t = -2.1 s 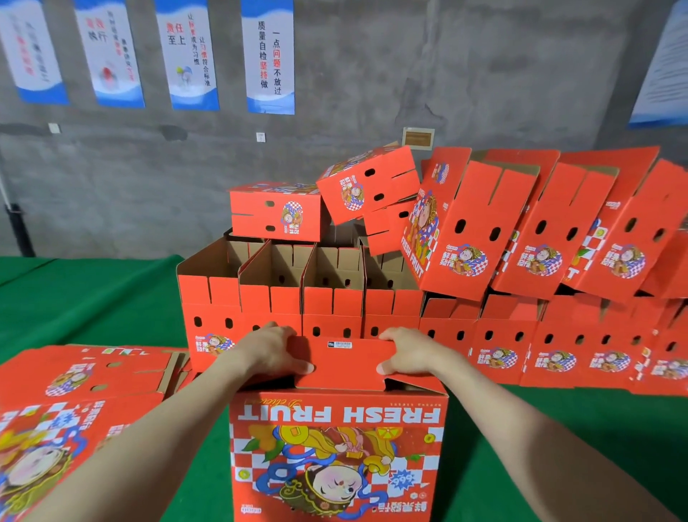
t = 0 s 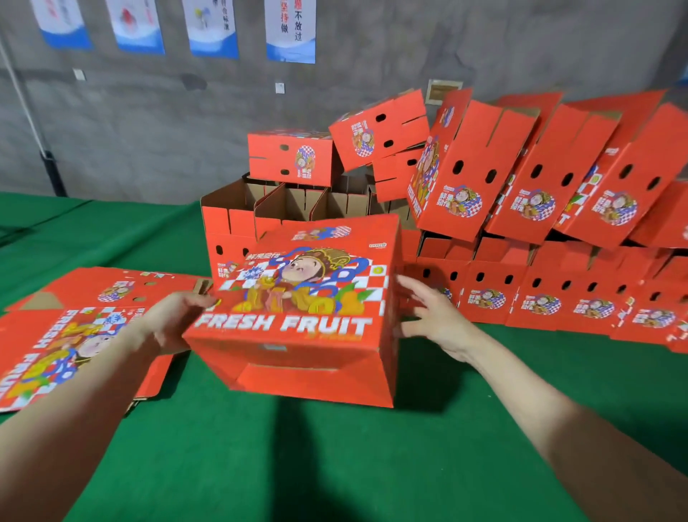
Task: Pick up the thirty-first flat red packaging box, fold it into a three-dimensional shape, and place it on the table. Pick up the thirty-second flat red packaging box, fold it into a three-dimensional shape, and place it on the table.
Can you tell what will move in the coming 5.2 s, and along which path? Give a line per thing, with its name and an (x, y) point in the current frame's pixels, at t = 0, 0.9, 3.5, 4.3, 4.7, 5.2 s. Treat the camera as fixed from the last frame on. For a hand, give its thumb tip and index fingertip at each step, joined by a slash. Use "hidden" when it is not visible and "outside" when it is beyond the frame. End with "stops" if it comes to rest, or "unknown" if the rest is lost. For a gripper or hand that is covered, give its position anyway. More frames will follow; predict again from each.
red fresh fruit packaging box: (306, 310) (318, 329) (430, 172) (407, 176) stops
red fresh fruit packaging box: (70, 353) (70, 353) (79, 324) (52, 336) (72, 345) (103, 315)
left hand: (214, 309)/(225, 314) (329, 276)/(314, 292) (171, 318)/(163, 327) (114, 384)/(104, 365) (16, 366)/(27, 364) (28, 334)/(28, 343)
right hand: (387, 334)/(386, 276) (347, 387)/(340, 376) (341, 211)/(341, 186) (128, 349)/(128, 311) (133, 420)/(114, 372) (195, 353)/(159, 328)

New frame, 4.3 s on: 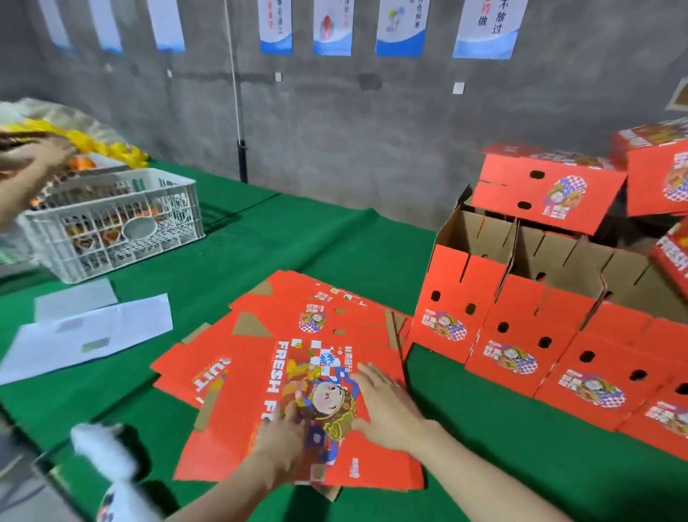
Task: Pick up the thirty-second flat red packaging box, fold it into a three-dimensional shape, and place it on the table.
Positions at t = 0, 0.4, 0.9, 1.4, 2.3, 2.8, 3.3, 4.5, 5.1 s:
red fresh fruit packaging box: (306, 409) (319, 416) (371, 408) (531, 402) outside outside outside outside outside
left hand: (321, 443)/(307, 407) (244, 392)/(249, 388) (262, 366)/(262, 378) (475, 291)/(458, 284) unknown
right hand: (350, 417)/(350, 364) (341, 506)/(323, 428) (424, 453)/(386, 403) (534, 434)/(516, 417) unknown

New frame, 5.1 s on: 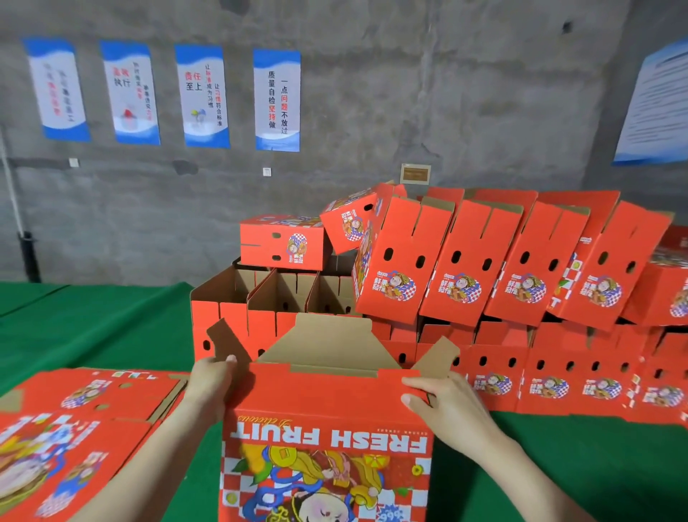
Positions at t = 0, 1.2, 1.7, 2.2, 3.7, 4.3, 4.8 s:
red fresh fruit packaging box: (328, 441) (336, 435) (342, 429) (348, 420) (351, 441) (347, 445) (327, 398)
left hand: (232, 359)/(238, 363) (270, 348)/(280, 356) (283, 341)/(306, 335) (300, 362)/(321, 323) (321, 386)/(303, 349) (269, 366)/(273, 403) unknown
right hand: (402, 391)/(400, 370) (391, 398)/(417, 366) (390, 393)/(398, 352) (397, 404)/(406, 354) (382, 390)/(395, 354) (428, 362)/(434, 375) (420, 377)/(406, 388)

